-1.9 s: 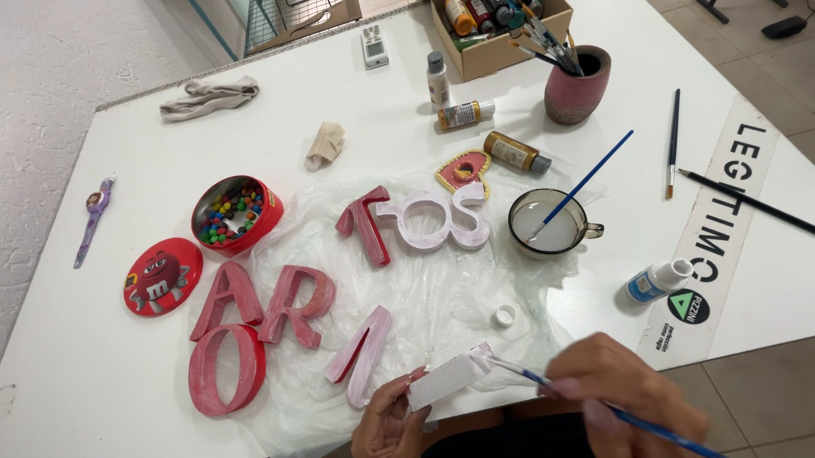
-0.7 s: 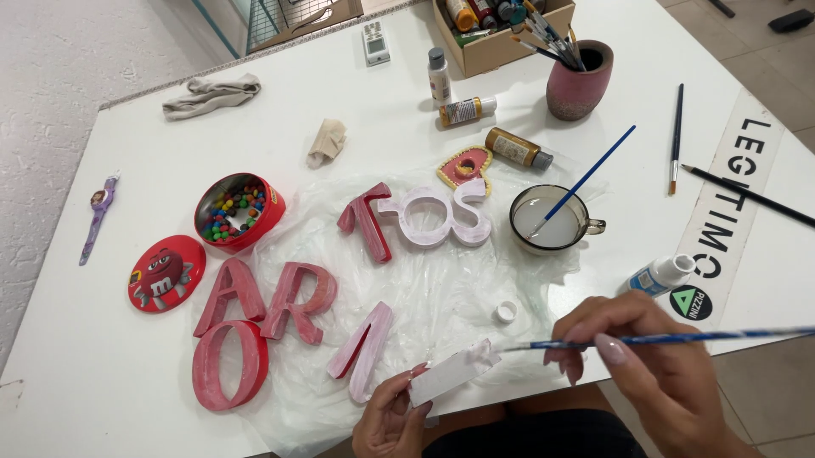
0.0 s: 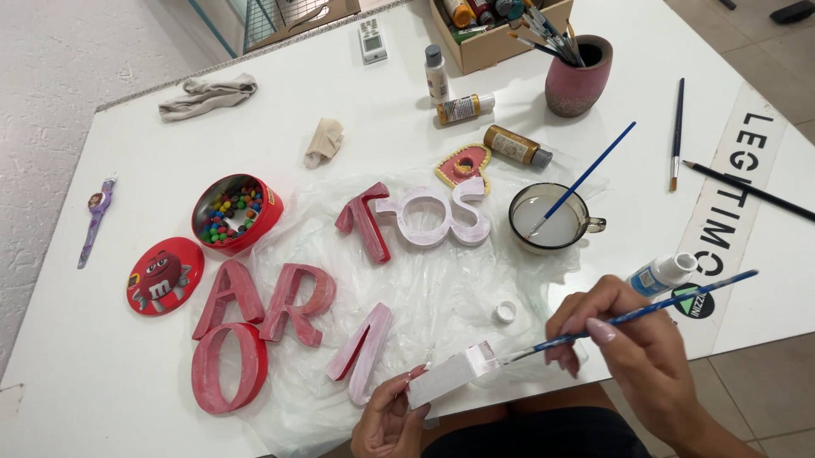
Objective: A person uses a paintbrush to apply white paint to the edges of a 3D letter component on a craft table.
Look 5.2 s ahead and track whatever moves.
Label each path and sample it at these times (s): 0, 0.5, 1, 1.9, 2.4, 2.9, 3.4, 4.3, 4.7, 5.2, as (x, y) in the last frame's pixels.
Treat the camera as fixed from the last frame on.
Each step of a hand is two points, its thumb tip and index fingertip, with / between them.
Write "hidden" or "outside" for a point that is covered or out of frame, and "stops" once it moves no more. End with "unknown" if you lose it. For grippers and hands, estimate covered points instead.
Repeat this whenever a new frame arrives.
paint-stained blue paintbrush: (627, 317) (634, 316) (607, 294) (651, 319) (631, 397) (575, 426) (589, 407) (613, 431) (655, 417) (648, 413)
white-painted 3D letter with red end: (450, 375) (450, 374) (449, 376) (456, 364) (458, 362) (460, 362) (459, 363) (439, 385) stops
left hand: (428, 405)/(409, 379) (428, 405)/(410, 378) (427, 404)/(409, 378) (427, 391)/(418, 376) (428, 389)/(416, 378) (428, 388)/(421, 376) (427, 388)/(421, 376) (418, 408)/(401, 384) stops
right hand: (591, 323)/(571, 335) (600, 320)/(580, 333) (580, 301)/(559, 313) (602, 323)/(588, 306) (572, 375)/(561, 361) (557, 419)/(561, 406) (551, 387)/(549, 376) (585, 411)/(565, 420) (590, 391)/(574, 386) (594, 392)/(574, 384)

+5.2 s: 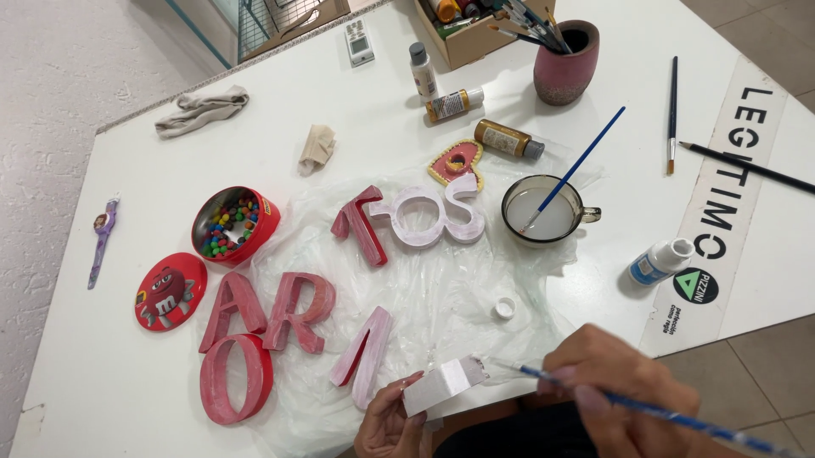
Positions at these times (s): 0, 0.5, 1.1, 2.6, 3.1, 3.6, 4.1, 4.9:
paint-stained blue paintbrush: (637, 406) (636, 422) (599, 288) (594, 304) (613, 316) (541, 354) (541, 357) (621, 369)
right hand: (582, 387)/(563, 379) (604, 411)/(577, 419) (578, 288)/(573, 311) (575, 304)/(559, 319) (590, 315)/(567, 326) (539, 350)/(529, 357) (541, 354)/(530, 359) (591, 367)/(565, 355)

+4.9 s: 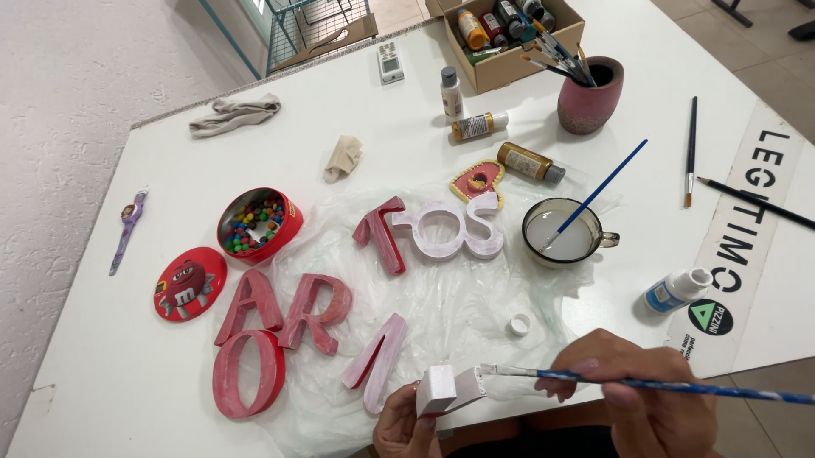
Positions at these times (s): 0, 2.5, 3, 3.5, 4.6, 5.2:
paint-stained blue paintbrush: (643, 384) (594, 310) (553, 308) (629, 307) (621, 344) (619, 341)
white-painted 3D letter with red end: (447, 389) (456, 408) (458, 403) (459, 397) (451, 396) (449, 396)
left hand: (431, 413)/(414, 388) (423, 410)/(431, 396) unknown
right hand: (613, 380)/(587, 367) (547, 317)/(546, 320) (535, 313)/(535, 315) (599, 307)/(582, 311) (600, 347)/(575, 353) (594, 343)/(569, 350)

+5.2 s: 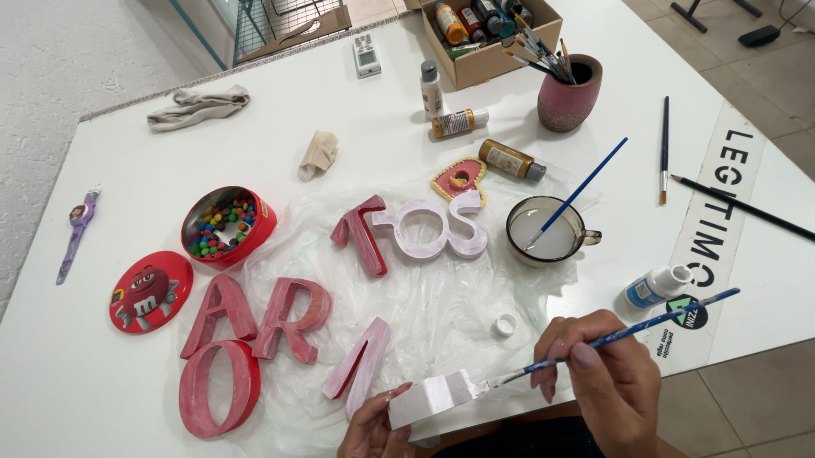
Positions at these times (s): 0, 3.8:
paint-stained blue paintbrush: (606, 340) (608, 284)
right hand: (582, 343)/(556, 350) (580, 294)/(567, 310)

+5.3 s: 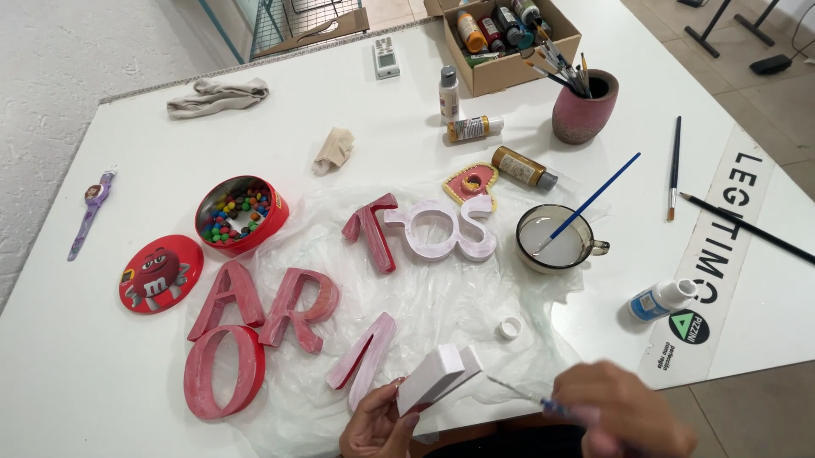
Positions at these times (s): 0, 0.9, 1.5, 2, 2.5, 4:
paint-stained blue paintbrush: (579, 415) (540, 422) (584, 430) (597, 424) (569, 414) (560, 426)
white-painted 3D letter with red end: (438, 378) (434, 372) (438, 348) (446, 348) (447, 348) (453, 346)
left hand: (418, 412)/(394, 385) (417, 415)/(391, 386) (429, 400)/(400, 378) (439, 400)/(412, 378) stops
right hand: (585, 424)/(577, 404) (535, 431)/(525, 410) (569, 441)/(534, 412) (516, 408)/(501, 409) (518, 403)/(503, 391) (495, 418)/(481, 398)

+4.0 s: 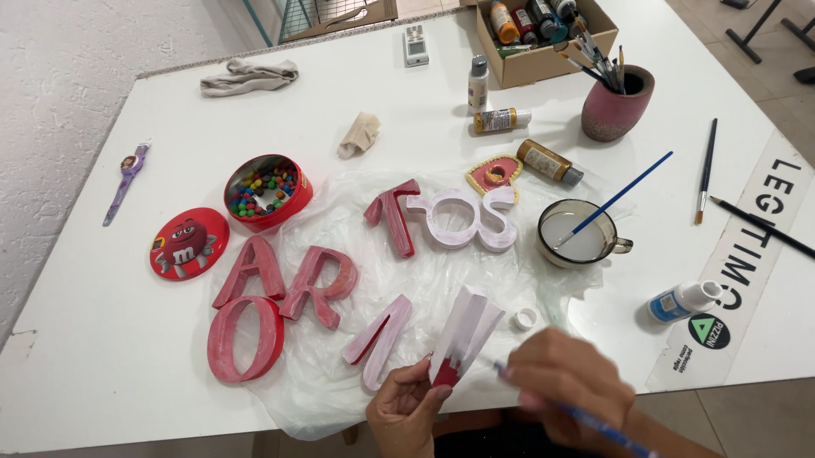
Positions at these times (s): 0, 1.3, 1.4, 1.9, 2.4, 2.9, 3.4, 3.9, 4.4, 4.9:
paint-stained blue paintbrush: (573, 411) (777, 242) (739, 218) (662, 202) (629, 201) (665, 220) (688, 307) (568, 343) (601, 352) (561, 369)
white-painted 3D letter with red end: (465, 336) (441, 347) (442, 350) (449, 343) (447, 341) (445, 339) (463, 327) (465, 326) stops
left hand: (453, 387)/(425, 363) (426, 378)/(411, 348) (426, 382)/(409, 352) (431, 381)/(398, 350) (433, 377)/(417, 352) (410, 353)/(421, 345) (444, 376)/(424, 347) (445, 375)/(429, 350) stops
right hand: (508, 398)/(495, 379) (709, 225)/(708, 222) (694, 213)/(697, 209) (652, 198)/(651, 207) (616, 200)/(617, 207) (638, 211)/(622, 217) (639, 290)/(633, 282) (550, 338)/(529, 336) (563, 349)/(538, 344) (539, 358)/(515, 354)

